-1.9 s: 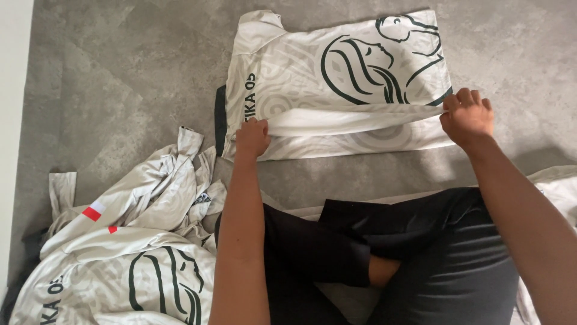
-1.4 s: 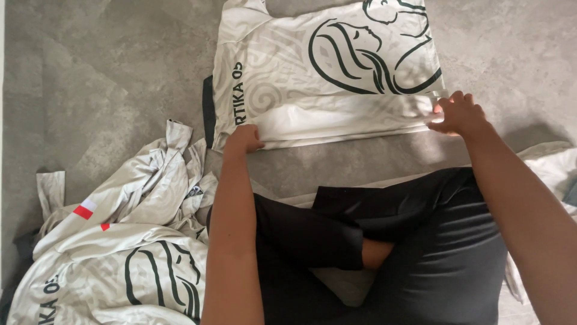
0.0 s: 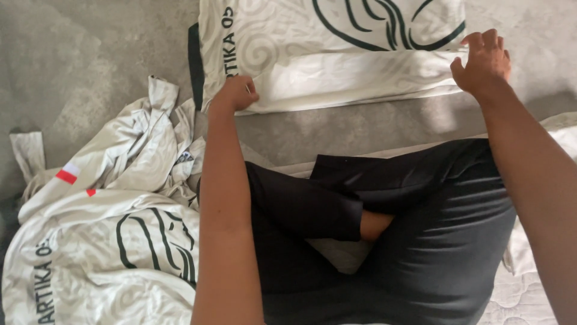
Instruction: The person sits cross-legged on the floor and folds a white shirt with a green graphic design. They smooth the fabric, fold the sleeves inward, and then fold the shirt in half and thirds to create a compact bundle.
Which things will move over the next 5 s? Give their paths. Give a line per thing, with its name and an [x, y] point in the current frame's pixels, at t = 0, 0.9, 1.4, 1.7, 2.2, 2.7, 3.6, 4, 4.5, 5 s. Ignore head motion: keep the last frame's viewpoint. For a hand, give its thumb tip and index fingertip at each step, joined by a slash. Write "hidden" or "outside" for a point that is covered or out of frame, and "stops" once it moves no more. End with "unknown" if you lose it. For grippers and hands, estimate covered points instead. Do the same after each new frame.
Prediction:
left hand: [256, 96]/[252, 97] [225, 99]/[218, 98] [298, 101]/[289, 98] [319, 111]/[305, 109] [294, 94]/[281, 102] [255, 99]/[244, 111] [282, 63]/[280, 66] [274, 57]/[278, 44] [244, 58]/[235, 67] [231, 82]/[218, 90]
right hand: [456, 62]/[464, 44] [404, 70]/[416, 40] [390, 75]/[393, 73] [398, 73]/[419, 84] [412, 63]/[434, 71] [399, 81]/[412, 98] [400, 81]/[414, 97] [398, 82]/[413, 97] [397, 81]/[414, 98] [395, 86]/[416, 98]

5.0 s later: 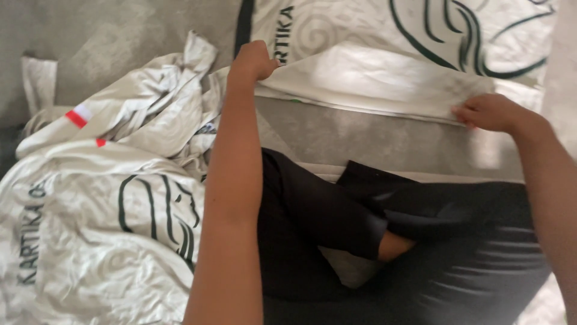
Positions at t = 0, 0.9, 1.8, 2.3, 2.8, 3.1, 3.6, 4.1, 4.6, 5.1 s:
white shirt with green graphic: [392, 50] [391, 46] [392, 50] [386, 47] [389, 48] [391, 45] [392, 43] [389, 44] [388, 35] [385, 35]
left hand: [278, 63]/[264, 68] [351, 99]/[336, 102] [367, 104]/[353, 104] [364, 103]/[351, 105] [367, 102]/[352, 104] [364, 81]/[352, 82] [360, 93]/[349, 89] [360, 99]/[349, 89] [361, 97]/[350, 88] [357, 101]/[346, 89]
right hand: [451, 109]/[469, 128] [467, 101]/[477, 114] [451, 101]/[451, 115] [509, 104]/[507, 125] [442, 95]/[453, 107] [532, 86]/[530, 95] [444, 95]/[453, 108] [519, 86]/[532, 98] [507, 85]/[513, 92] [458, 101]/[467, 111]

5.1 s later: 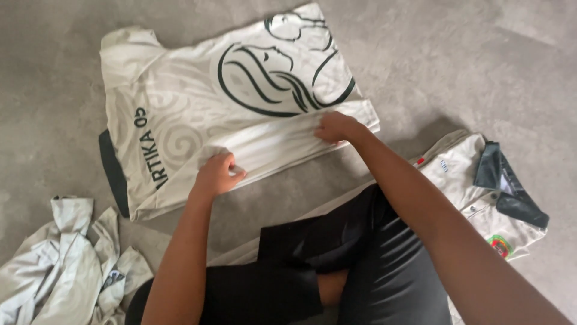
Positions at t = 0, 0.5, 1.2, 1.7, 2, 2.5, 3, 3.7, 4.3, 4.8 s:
white shirt with green graphic: [236, 117] [236, 116] [241, 117] [246, 116] [246, 117] [245, 117] [247, 115] [249, 112] [248, 117] [247, 117]
left hand: [244, 175]/[230, 170] [246, 176]/[232, 170] [181, 184]/[177, 201] [179, 187]/[173, 203] [186, 189]/[182, 198] [182, 187]/[181, 198] [148, 208]/[138, 207] [158, 206]/[142, 207] [183, 191]/[172, 199] [165, 193]/[164, 206]
right hand: [320, 134]/[332, 137] [300, 141]/[316, 145] [304, 139]/[316, 144] [285, 154]/[295, 158] [260, 169]/[271, 172] [331, 130]/[340, 132] [330, 127]/[342, 126] [330, 125]/[343, 124] [324, 130]/[336, 132] [325, 129]/[335, 134]

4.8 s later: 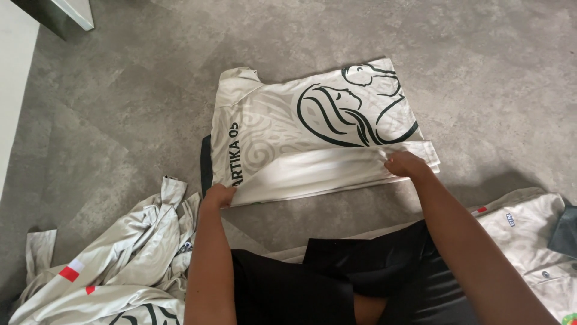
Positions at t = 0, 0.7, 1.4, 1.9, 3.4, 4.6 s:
white shirt with green graphic: [313, 140] [313, 137] [312, 140] [309, 140] [315, 138] [318, 163]
left hand: [235, 190]/[231, 201] [281, 186]/[270, 187] [290, 185]/[279, 196] [290, 180]/[278, 194] [268, 191]/[267, 192] [282, 228]/[271, 213]
right hand: [382, 161]/[392, 168] [340, 175]/[352, 180] [370, 152]/[375, 155] [408, 151]/[408, 159] [367, 177]/[366, 174] [363, 213]/[368, 198]

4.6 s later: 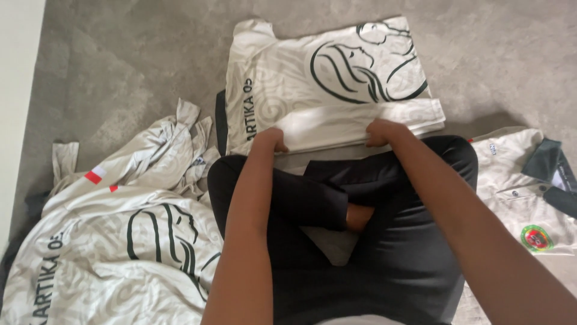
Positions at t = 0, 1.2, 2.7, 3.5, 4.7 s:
left hand: [289, 151]/[279, 140] [296, 149]/[283, 147] [241, 31]/[242, 18] [264, 80]/[258, 76] [293, 64]/[293, 64]
right hand: [364, 145]/[369, 134] [354, 138]/[356, 135] [382, 31]/[374, 17] [390, 74]/[394, 68] [401, 70]/[399, 69]

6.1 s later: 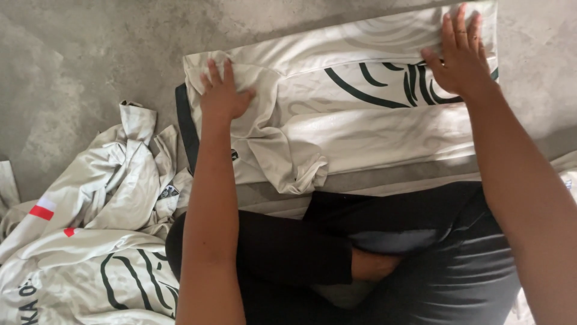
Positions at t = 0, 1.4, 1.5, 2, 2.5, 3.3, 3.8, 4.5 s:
left hand: [251, 87]/[225, 59] [275, 77]/[278, 71] [275, 76]/[278, 71] [282, 80]/[280, 75] [266, 67]/[252, 45] [291, 76]/[266, 50] [207, 74]/[188, 65] [250, 73]/[223, 48]
right hand: [423, 49]/[446, 14] [477, 34]/[488, 49] [475, 37]/[491, 44] [494, 41]/[504, 13] [437, 35]/[457, 14] [414, 46]/[421, 15] [411, 46]/[420, 15] [467, 25]/[482, 2]

